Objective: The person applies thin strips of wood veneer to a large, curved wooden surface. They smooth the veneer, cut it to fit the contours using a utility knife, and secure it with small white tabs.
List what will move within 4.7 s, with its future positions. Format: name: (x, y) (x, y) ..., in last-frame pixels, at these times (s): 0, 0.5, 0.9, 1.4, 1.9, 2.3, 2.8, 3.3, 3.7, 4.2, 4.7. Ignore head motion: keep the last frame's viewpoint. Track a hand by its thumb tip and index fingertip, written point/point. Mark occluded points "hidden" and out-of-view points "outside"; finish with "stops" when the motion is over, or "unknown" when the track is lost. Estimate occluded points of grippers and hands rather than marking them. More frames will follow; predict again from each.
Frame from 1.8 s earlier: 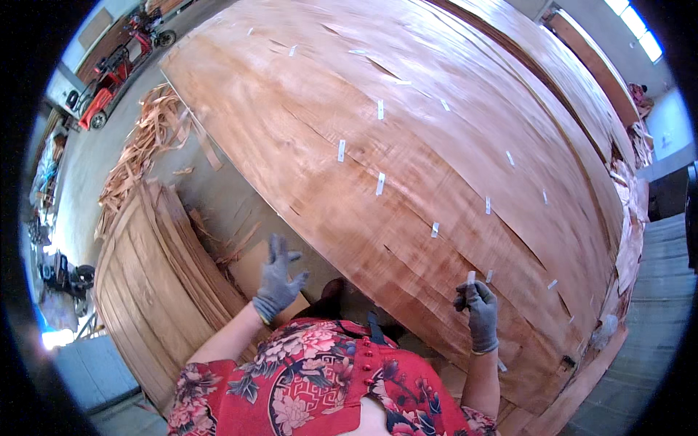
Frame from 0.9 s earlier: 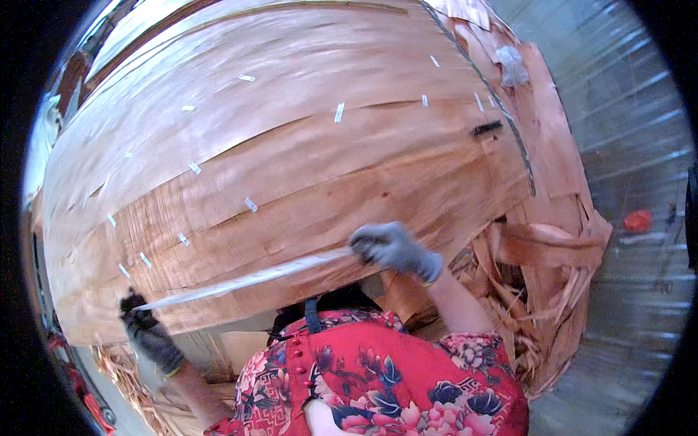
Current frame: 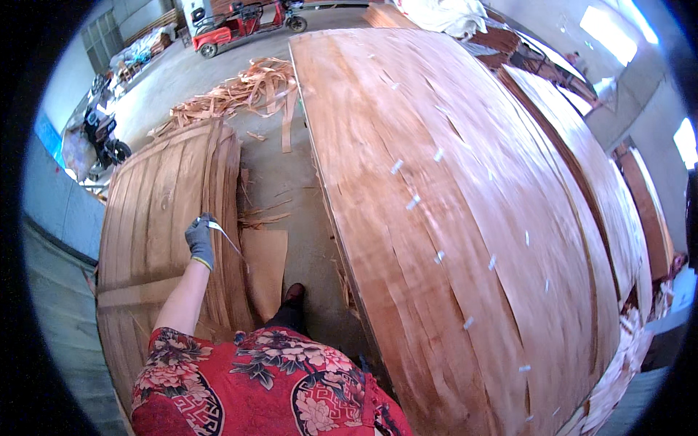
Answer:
black utility knife: (482, 406) (418, 250) (314, 123) (315, 80) (389, 64) (377, 88) (337, 60) (320, 35) (326, 26) (332, 28) (324, 32)
long white tape strip: (230, 241) (252, 182) (272, 142) (295, 101) (360, 97) (356, 118) (333, 78) (316, 48) (320, 42) stops
left hand: (204, 212)/(208, 213) (298, 198)/(302, 195) (301, 125)/(308, 126) (274, 95)/(275, 88) (271, 71)/(274, 72) (235, 96)/(234, 99) (273, 47)/(277, 41) (307, 33)/(312, 23) (318, 31)/(324, 36) (320, 36)/(330, 24) (319, 36)/(330, 32)
right hand: (507, 431)/(525, 428) (401, 254)/(406, 246) (305, 136)/(305, 134) (311, 91)/(310, 92) (385, 67)/(388, 65) (372, 88)/(379, 88) (333, 59)/(338, 60) (317, 37)/(323, 39) (327, 27)/(330, 29) (330, 30)/(334, 33) (319, 35)/(322, 35)

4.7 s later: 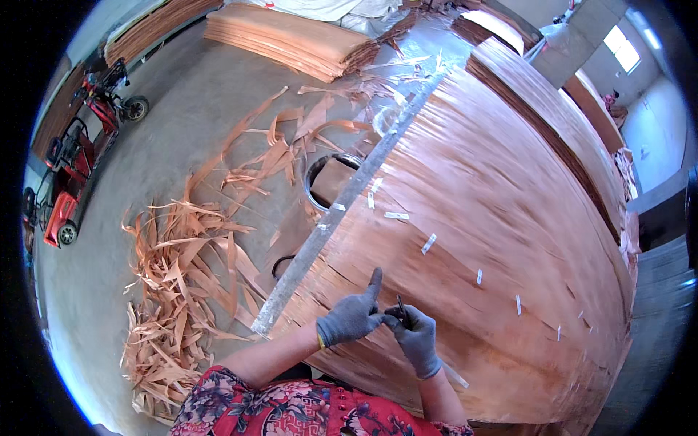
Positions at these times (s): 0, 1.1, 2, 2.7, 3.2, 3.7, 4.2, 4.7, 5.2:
black utility knife: (404, 314) (494, 205) (408, 292) (407, 308) (358, 296) (201, 303) (248, 266) (256, 268) (250, 279)
long white tape strip: (447, 371) (518, 276) (512, 258) stops
long wide wood veneer strip: (284, 312) (284, 312) (284, 312) (284, 312) (284, 312) (284, 312) (284, 312) (256, 276) (243, 282)
left hand: (382, 316)/(370, 267) (360, 293)/(354, 260) (281, 333)/(277, 302) (179, 304)/(184, 288) (175, 292)/(174, 267) (167, 304)/(171, 284) (169, 299)/(173, 285) stops
right hand: (385, 320)/(388, 310) (490, 216)/(496, 217) (399, 290)/(403, 288) (401, 296)/(411, 297) (346, 297)/(353, 290) (201, 306)/(206, 301) (246, 270)/(249, 268) (250, 272)/(255, 269) (250, 284)/(254, 283)

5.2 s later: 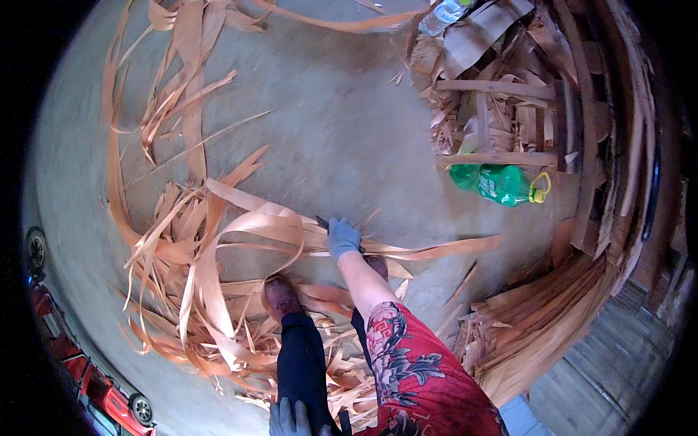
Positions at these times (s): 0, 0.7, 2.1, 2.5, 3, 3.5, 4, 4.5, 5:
black utility knife: (324, 223) (571, 358) (626, 314) (677, 255) (687, 217) stops
long wide wood veneer strip: (305, 231) (490, 405) hidden hidden (688, 206) (682, 186) hidden (686, 174) hidden
left hand: (328, 425)/(302, 402) (384, 406)/(360, 373) unknown
right hand: (333, 229)/(335, 223) (565, 357)/(575, 343) (627, 312)/(628, 305) (679, 261)/(678, 251) (659, 286)/(671, 265) (633, 270)/(649, 259) (633, 268)/(646, 256) (604, 278)/(601, 267) (567, 311)/(564, 307)

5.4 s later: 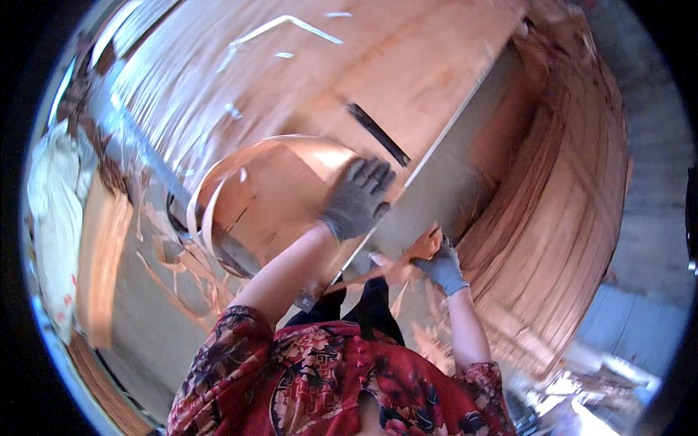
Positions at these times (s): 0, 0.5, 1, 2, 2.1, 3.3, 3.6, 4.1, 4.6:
long wide wood veneer strip: (305, 147) (230, 188) (265, 223) (235, 267) (240, 262) (256, 302) (207, 313) (219, 215) (315, 229)
left hand: (385, 207)/(390, 174) (387, 196)/(385, 173) (278, 253)/(258, 226) (157, 288)/(161, 253) (161, 287)/(167, 257) (293, 353)/(278, 318) (286, 366)/(281, 334) (235, 284)/(235, 263) (254, 277)/(248, 263)
right hand: (413, 267)/(429, 235) (309, 167)/(314, 125) (304, 152)/(293, 139) (350, 220)/(322, 223) (347, 220)/(320, 221) (261, 328)/(244, 319) (165, 282)/(162, 302) outside/(171, 29) (362, 138)/(350, 133)

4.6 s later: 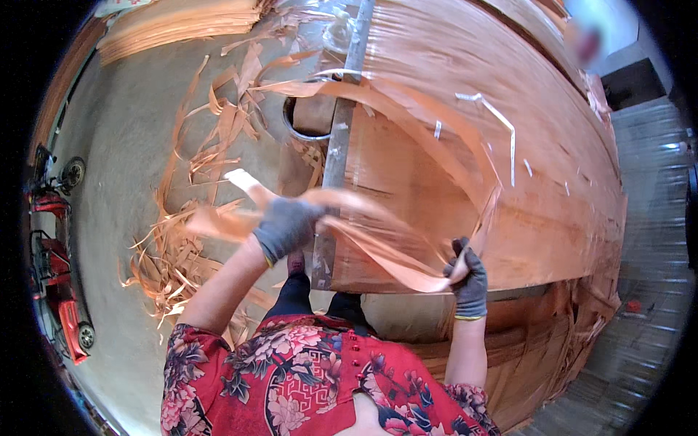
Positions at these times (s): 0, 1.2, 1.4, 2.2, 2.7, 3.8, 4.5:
black utility knife: (469, 252) (469, 252) (469, 252) (469, 252) (474, 246) (434, 198) (570, 249)
long wide wood veneer strip: (387, 256) (353, 175) (347, 182) (364, 181) (367, 185) (412, 145) (503, 245)
narrow wood veneer offcut: hidden (317, 198) (324, 201) (307, 195) (276, 181) (276, 181) (311, 225)
left hand: (314, 226)/(321, 212) (393, 292)/(418, 279) (395, 287)/(417, 275) (400, 291)/(421, 276) (354, 180)/(315, 143) (417, 205)/(384, 147) (290, 213)/(301, 194)
right hand: (469, 252)/(464, 239) (430, 297)/(429, 291) (407, 282)/(402, 277) (372, 387)/(375, 389) (464, 254)/(478, 249) (428, 181)/(429, 170) (567, 230)/(564, 223)

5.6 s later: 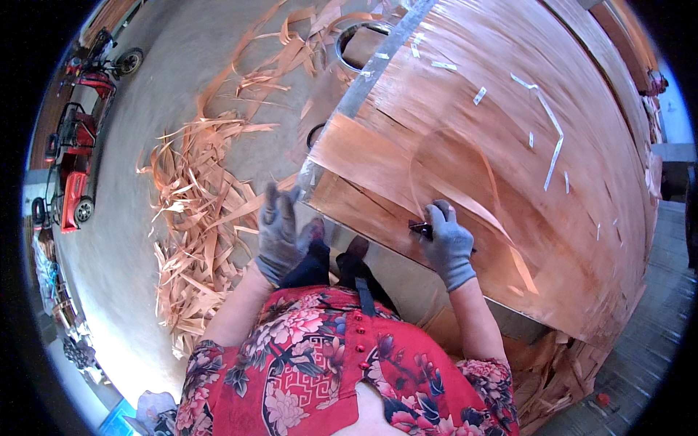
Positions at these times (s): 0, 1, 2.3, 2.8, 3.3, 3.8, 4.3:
black utility knife: (428, 230) (515, 395) hidden (477, 273) (495, 270) (525, 260) (510, 274)
long wide wood veneer strip: (393, 174) (425, 204) (434, 216) (401, 195) (410, 203) (435, 199) (428, 199)
left hand: (312, 225)/(286, 189) (379, 182)/(383, 146) (358, 177)/(366, 143) (309, 143)/(273, 109) (324, 142)/(291, 111) (352, 131)/(365, 110) (344, 167)/(353, 155)
right hand: (421, 227)/(431, 213) (537, 390)/(537, 386) (569, 395)/(569, 401) (473, 272)/(484, 255) (493, 266)/(496, 263) (524, 253)/(527, 250) (508, 268)/(512, 263)

